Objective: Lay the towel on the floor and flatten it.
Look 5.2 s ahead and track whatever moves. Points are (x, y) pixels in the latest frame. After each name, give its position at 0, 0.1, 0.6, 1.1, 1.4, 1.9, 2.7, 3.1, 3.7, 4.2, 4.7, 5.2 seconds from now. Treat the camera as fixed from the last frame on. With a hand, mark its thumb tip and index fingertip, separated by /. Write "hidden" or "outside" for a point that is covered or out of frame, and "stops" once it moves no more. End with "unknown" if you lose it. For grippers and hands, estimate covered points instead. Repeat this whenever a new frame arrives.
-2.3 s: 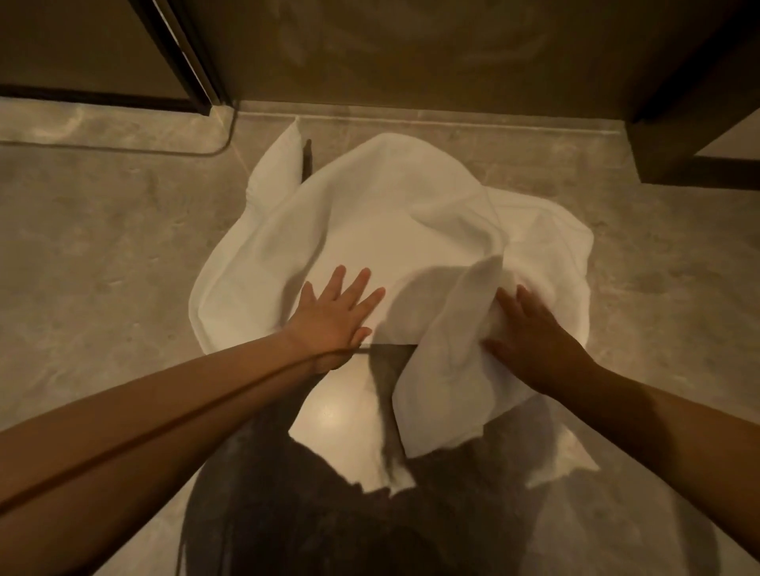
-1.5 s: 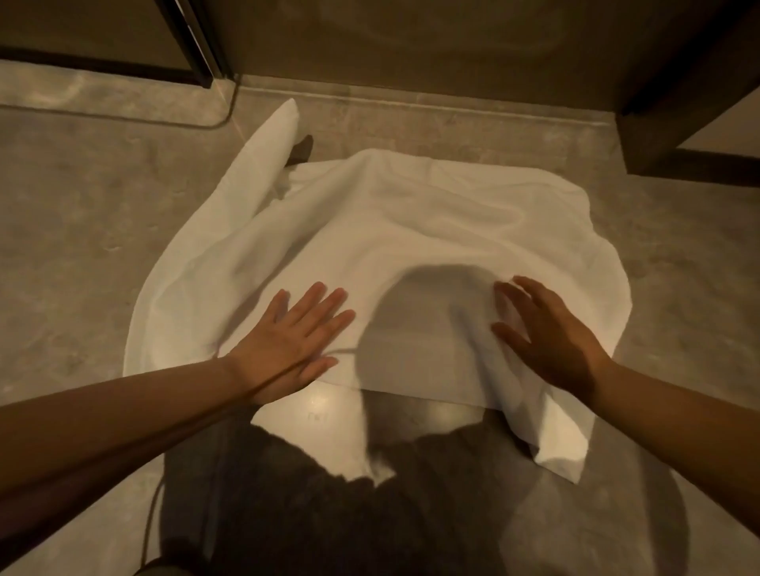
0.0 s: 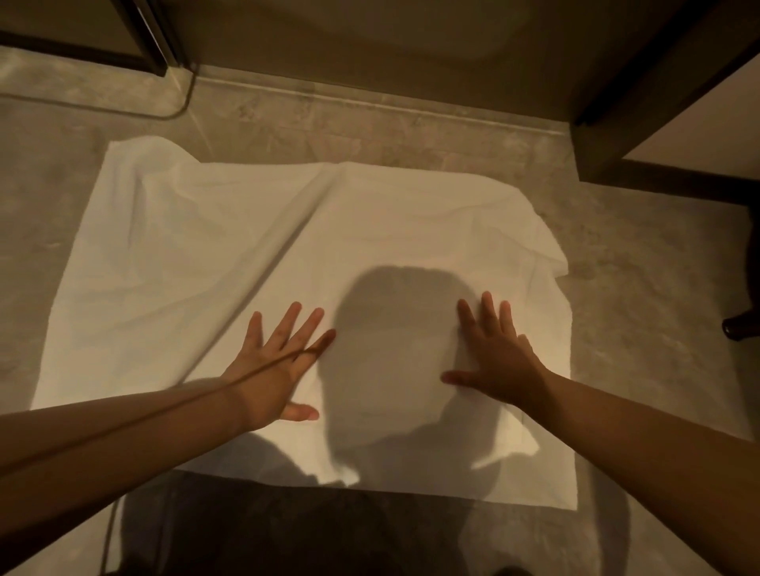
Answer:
white towel: (327, 315) (326, 315) (310, 333) (301, 334) (308, 327) (312, 328) (321, 326) (325, 325) (360, 326) (367, 328) (370, 331) (360, 332)
left hand: (321, 410)/(327, 326) (325, 396)/(334, 317) (330, 387)/(331, 308) (376, 335)/(384, 270) (395, 327)/(397, 260) (394, 329)/(397, 262) (396, 326)/(396, 264) (394, 328)/(392, 267) (372, 333)/(379, 270) (359, 309)/(358, 247) (291, 289)/(291, 242) (269, 302)/(277, 239)
right hand: (439, 371)/(464, 297) (443, 343)/(472, 280) (445, 364)/(478, 295) (516, 275)/(547, 234) (525, 272)/(535, 243) (500, 274)/(522, 251) (453, 297)/(480, 254) (442, 304)/(475, 260) (461, 324)/(487, 270) (378, 337)/(399, 263) (358, 355)/(374, 277) (361, 370)/(378, 287)

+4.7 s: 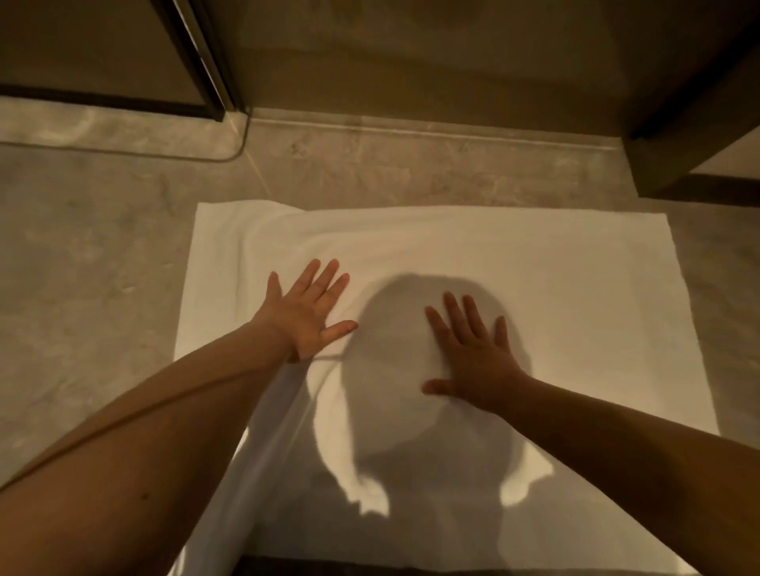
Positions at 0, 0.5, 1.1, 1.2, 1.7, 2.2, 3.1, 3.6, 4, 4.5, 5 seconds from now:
white towel: (433, 362) (425, 365) (431, 349) (429, 348) (424, 349) (412, 343) (424, 348) (426, 356) (428, 351) (434, 341) (437, 342)
left hand: (355, 323)/(349, 273) (333, 337)/(336, 272) (315, 234)/(318, 207) (308, 233)/(313, 219) (304, 242)/(296, 212) (323, 236)/(297, 196) (372, 313)/(359, 261) (367, 351)/(335, 296) (368, 340)/(338, 287) (375, 329)/(345, 277) (374, 328)/(346, 274)
right hand: (421, 387)/(434, 306) (427, 404)/(440, 316) (417, 235)/(412, 192) (424, 217)/(413, 192) (418, 257)/(413, 225) (409, 263)/(414, 225) (462, 325)/(488, 279) (485, 354)/(525, 304) (490, 348)/(528, 297) (495, 335)/(532, 286) (493, 334)/(530, 286)

